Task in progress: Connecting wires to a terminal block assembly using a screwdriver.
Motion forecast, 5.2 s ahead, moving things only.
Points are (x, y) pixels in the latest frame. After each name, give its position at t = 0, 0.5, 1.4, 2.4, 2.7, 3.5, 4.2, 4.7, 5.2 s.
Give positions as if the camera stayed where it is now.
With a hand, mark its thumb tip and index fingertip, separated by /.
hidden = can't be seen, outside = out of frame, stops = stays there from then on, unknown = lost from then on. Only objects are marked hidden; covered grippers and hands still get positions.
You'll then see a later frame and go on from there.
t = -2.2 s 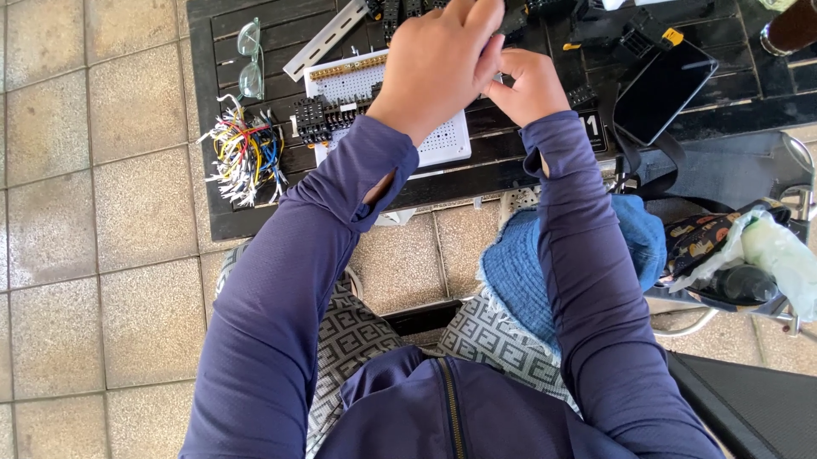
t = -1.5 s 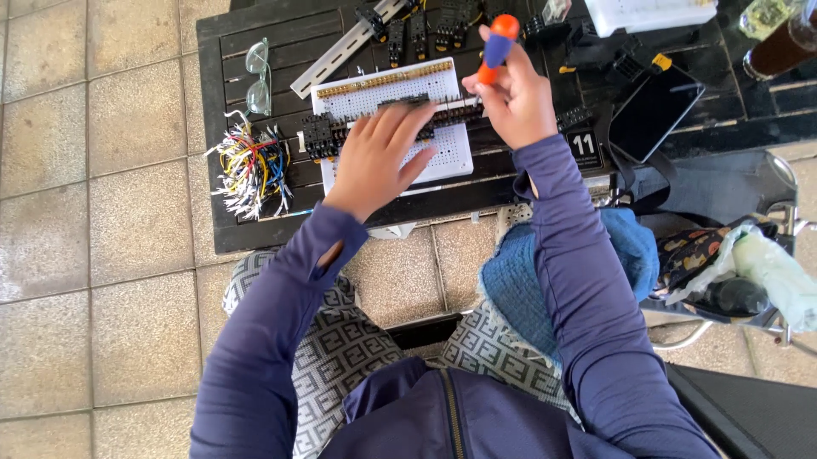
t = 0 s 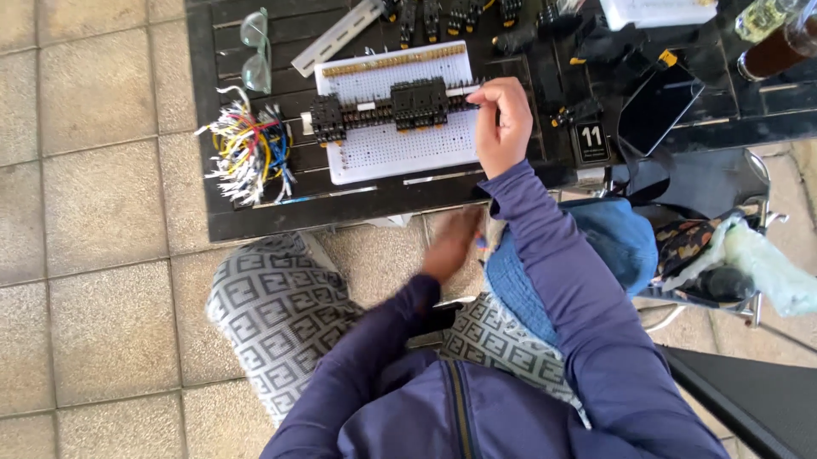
orange and blue screwdriver: (480, 241) (445, 256) (454, 265) (517, 31) (523, 30) (547, 28) (298, 89) (324, 120) (271, 109)
left hand: (472, 232)/(478, 208) (438, 276)/(451, 263) (459, 280)/(458, 273) (527, 44)/outside (530, 46)/outside (549, 29)/(544, 13) (270, 110)/(276, 105) (293, 140)/(303, 127) (255, 141)/(242, 126)
right hand: (491, 92)/(472, 102) (545, 121)/(526, 136) (523, 98)/(510, 81) (509, 97)/(497, 63) (513, 95)/(499, 65) (522, 85)/(515, 64) (516, 98)/(509, 78) (513, 100)/(509, 76) (510, 90)/(514, 45)

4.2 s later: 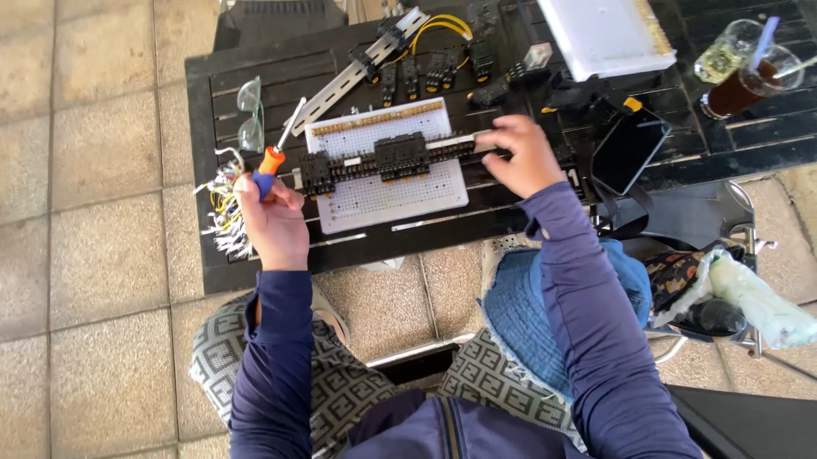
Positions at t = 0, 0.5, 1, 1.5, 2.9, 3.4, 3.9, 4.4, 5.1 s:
orange and blue screwdriver: (271, 163) (299, 189) (242, 188) (297, 194) (288, 199) (289, 202) (290, 205) (300, 205) (311, 213)
small black terminal block with white label: (468, 144) (468, 144) (468, 144) (468, 144) (468, 144) (468, 144) (496, 135) stops
left hand: (244, 184)/(251, 178) (268, 208)/(279, 195) (225, 218)/(213, 204) (317, 204)/(300, 144) (307, 184)/(299, 155) (311, 190)/(302, 161) (312, 191)/(304, 163) (319, 197)/(305, 167) (330, 208)/(307, 167)
right hand: (487, 157)/(478, 140) (485, 158)/(479, 137) (479, 152)/(478, 112) (487, 153)/(486, 105) (501, 131)/(478, 132) (464, 160)/(460, 127) (491, 152)/(490, 122) (486, 153)/(492, 110) (493, 154)/(494, 112)

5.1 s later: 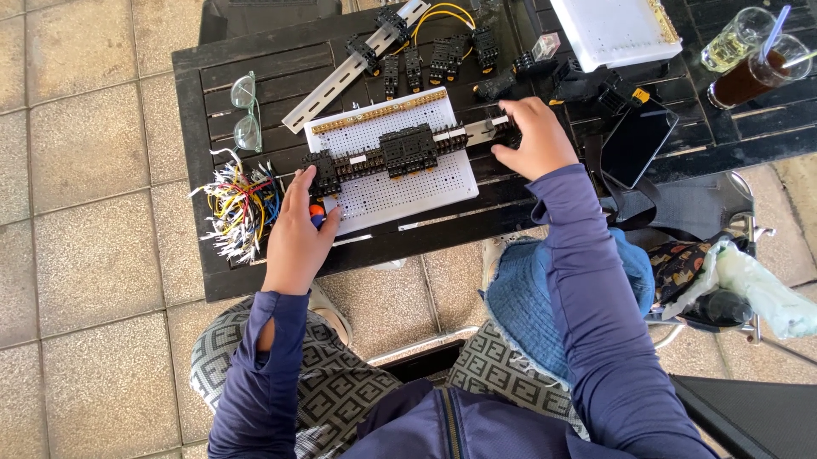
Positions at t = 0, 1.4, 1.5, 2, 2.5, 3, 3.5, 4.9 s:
orange and blue screwdriver: (317, 215) hidden hidden (384, 236) (433, 182) (470, 144) (493, 93) (372, 240)
small black terminal block with white label: (503, 126) (502, 140) (502, 142) (491, 143) (476, 147) (479, 149) (481, 147) (521, 162)
left hand: (337, 210)/(312, 168) (392, 232)/(395, 212) (390, 230)/(394, 214) (396, 236)/(392, 207) (454, 183)/(442, 161) (487, 143)/(481, 128) (505, 104)/(506, 79) (372, 233)/(351, 221)
right hand: (499, 149)/(500, 105) (492, 158)/(487, 126) (496, 161)/(489, 128) (491, 153)/(478, 118) (478, 157)/(464, 124) (479, 152)/(464, 127) (479, 152)/(467, 135) (510, 180)/(529, 156)

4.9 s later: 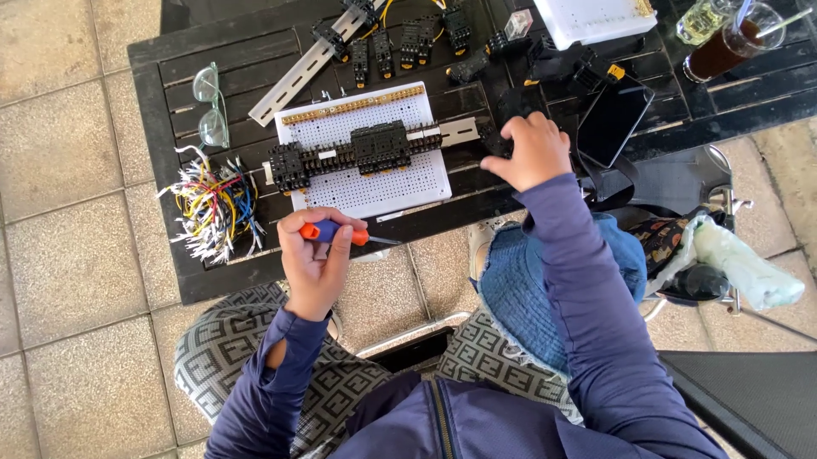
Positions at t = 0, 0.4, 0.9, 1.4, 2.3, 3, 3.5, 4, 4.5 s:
orange and blue screwdriver: (345, 235) (344, 224) (362, 208) (357, 208) (373, 213) (372, 214) (373, 213) (373, 215) (414, 136)
black relay socket: (512, 106) (507, 101) (455, 119) (449, 125) (447, 134) stops
left hand: (345, 227)/(321, 217) (346, 213)/(321, 200) (362, 196)/(337, 183) (357, 193)/(334, 181) (373, 198)/(354, 182) (375, 200)/(355, 181) (375, 200)/(355, 182) (376, 200)/(356, 180) (422, 124)/(400, 98)
right hand: (489, 165)/(507, 139) (505, 121)/(518, 94) (446, 130)/(447, 91) (441, 117)/(451, 98) (447, 138)/(437, 108) (442, 133)/(439, 108) (443, 138)/(457, 122) (447, 118)/(458, 120) (440, 120)/(452, 121)

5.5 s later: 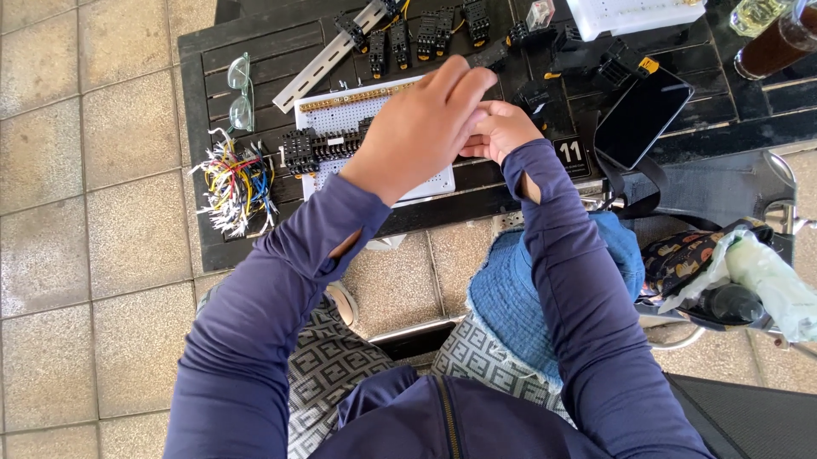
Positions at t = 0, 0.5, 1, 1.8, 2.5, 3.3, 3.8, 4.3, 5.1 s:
orange and blue screwdriver: hidden hidden (458, 88) (472, 100) (475, 100) hidden hidden hidden hidden
left hand: (480, 106)/(483, 85) (483, 103)/(498, 39) (464, 90)/(473, 58) (467, 108)/(494, 66) (491, 83)/(468, 83) (484, 107)/(473, 92) (477, 112)/(482, 71) (466, 132)/(471, 110) (470, 131)/(481, 103)

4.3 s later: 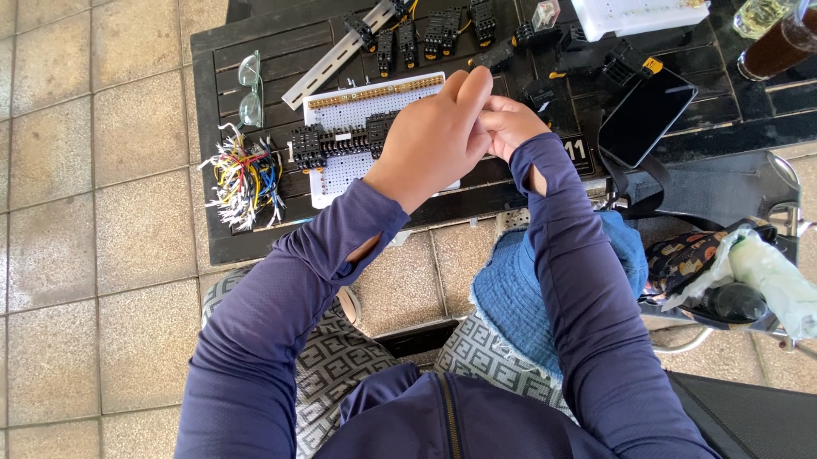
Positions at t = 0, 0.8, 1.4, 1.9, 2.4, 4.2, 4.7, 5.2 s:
orange and blue screwdriver: hidden hidden (443, 112) (335, 171) (241, 204) (189, 203) (181, 198) (178, 195)
black relay socket: hidden hidden (463, 136) (472, 116) (466, 104) stops
short red wire with white ends: hidden hidden hidden hidden hidden hidden (246, 149) (228, 136)
left hand: (471, 124)/(476, 102) (474, 124)/(486, 95) (470, 97)/(447, 100) (296, 126)/(306, 143) (187, 167)/(211, 174) (127, 178)/(153, 174) (118, 180)/(141, 171) (111, 180)/(137, 170)
right hand: (473, 122)/(463, 105) (478, 126)/(462, 101) (464, 115)/(463, 105) (470, 111)/(485, 86) (481, 101)/(509, 73) outside (247, 153)/(251, 137) (251, 147)/(249, 149)

